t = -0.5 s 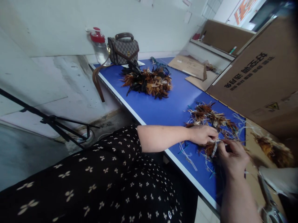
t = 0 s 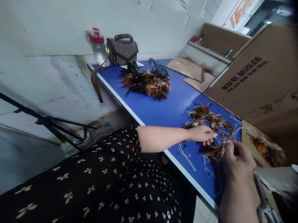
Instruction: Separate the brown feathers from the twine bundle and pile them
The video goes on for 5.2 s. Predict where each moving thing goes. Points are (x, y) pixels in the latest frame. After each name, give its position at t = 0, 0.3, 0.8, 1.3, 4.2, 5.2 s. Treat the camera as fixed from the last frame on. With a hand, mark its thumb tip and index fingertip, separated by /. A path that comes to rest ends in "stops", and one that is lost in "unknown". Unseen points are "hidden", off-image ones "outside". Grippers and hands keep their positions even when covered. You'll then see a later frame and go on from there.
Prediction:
brown feather tuft: (215, 152) (208, 147) (208, 149) (205, 149) (169, 112) (164, 122)
large metal scissors: (264, 201) (264, 201) (264, 201) (264, 201) hidden (172, 144)
left hand: (222, 140)/(213, 141) (229, 144)/(211, 142) (226, 147)/(209, 141) (226, 146)/(209, 142) (182, 111)/(176, 110) (177, 113)/(170, 116)
right hand: (229, 142)/(229, 141) (219, 140)/(219, 139) (217, 139)/(218, 139) (217, 140)/(218, 138) unknown

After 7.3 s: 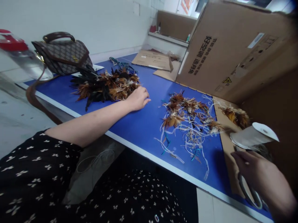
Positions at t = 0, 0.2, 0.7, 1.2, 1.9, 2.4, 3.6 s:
large metal scissors: (247, 183) (249, 181) (253, 177) stops
left hand: (150, 100)/(148, 98) (153, 102)/(153, 104) (149, 103)/(149, 105) (148, 103)/(147, 105) (121, 119)/(123, 121) (121, 118)/(121, 120) (119, 118)/(121, 124)
right hand: (232, 154)/(233, 157) (211, 138)/(210, 135) (214, 135)/(214, 132) (209, 135)/(212, 129) (199, 140)/(199, 142) (198, 146)/(196, 150) (194, 141)/(198, 146)

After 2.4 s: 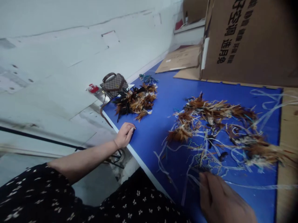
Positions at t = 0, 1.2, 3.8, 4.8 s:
tan and brown feather tuft: hidden hidden (243, 142) (200, 136)
left hand: (132, 129)/(135, 130) (130, 129)/(132, 134) (203, 135)/(205, 134) (201, 140)/(200, 140)
right hand: (202, 180)/(202, 184) (208, 169)/(215, 179) (245, 142)/(249, 141) (203, 145)/(203, 142)

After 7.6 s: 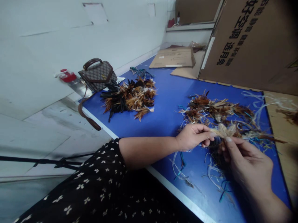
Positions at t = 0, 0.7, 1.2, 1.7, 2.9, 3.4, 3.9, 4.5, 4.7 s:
tan and brown feather tuft: (223, 132) (218, 133) (215, 135) (213, 137) (208, 132) (207, 134) (210, 134) stops
white and teal twine scrap: hidden hidden hidden hidden (257, 141) (258, 145) (260, 152) (262, 161) (262, 161)
left hand: (225, 135)/(212, 137) (221, 133)/(214, 138) (224, 137)/(214, 140) (223, 140)/(219, 139) (220, 131)/(210, 135) (216, 130)/(213, 138) (216, 131)/(214, 140) (215, 129)/(214, 138) (217, 131)/(213, 138)
right hand: (224, 139)/(223, 140) (216, 143)/(217, 141) (212, 145)/(212, 147) (217, 146)/(215, 146) (264, 137)/(265, 137) (270, 140)/(267, 132) unknown

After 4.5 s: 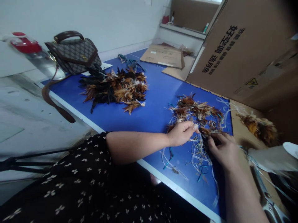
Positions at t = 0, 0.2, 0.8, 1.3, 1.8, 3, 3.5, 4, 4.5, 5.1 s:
tan and brown feather tuft: (195, 128) (195, 129) (200, 141) (199, 139) (198, 145) (196, 139) (196, 139) (195, 137) (195, 136) (194, 134)
left hand: (199, 126)/(197, 133) (201, 127)/(196, 133) (209, 145)/(194, 142) (210, 138)/(193, 138) (212, 144)/(196, 140) (204, 138)/(192, 134) (208, 135)/(192, 133) (209, 135)/(194, 132) (204, 134)/(192, 131) (203, 133)/(194, 132)
right hand: (209, 136)/(210, 136) (221, 135)/(221, 131) (201, 142)/(202, 136) (209, 137)/(211, 137) (207, 137)/(207, 137) (203, 141)/(203, 141) (208, 138)/(210, 138) (199, 141)/(201, 142) stops

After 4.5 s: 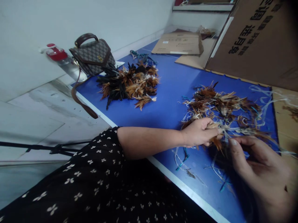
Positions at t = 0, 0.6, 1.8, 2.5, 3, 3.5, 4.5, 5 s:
tan and brown feather tuft: (217, 136) (216, 133) (219, 148) (217, 139) (216, 134) (217, 136) (218, 141) (221, 142)
left hand: (232, 134)/(214, 130) (230, 132)/(216, 130) (243, 152)/(220, 148) (230, 136)/(217, 139) (223, 139)/(212, 139) (229, 137)/(219, 137) (234, 146)/(217, 146) (243, 143)/(222, 144)
right hand: (229, 143)/(231, 143) (226, 142)/(228, 142) (233, 139)/(232, 145) (231, 141)/(231, 143) (225, 143)/(224, 145) (236, 136)/(247, 131) (225, 141)/(227, 142) unknown

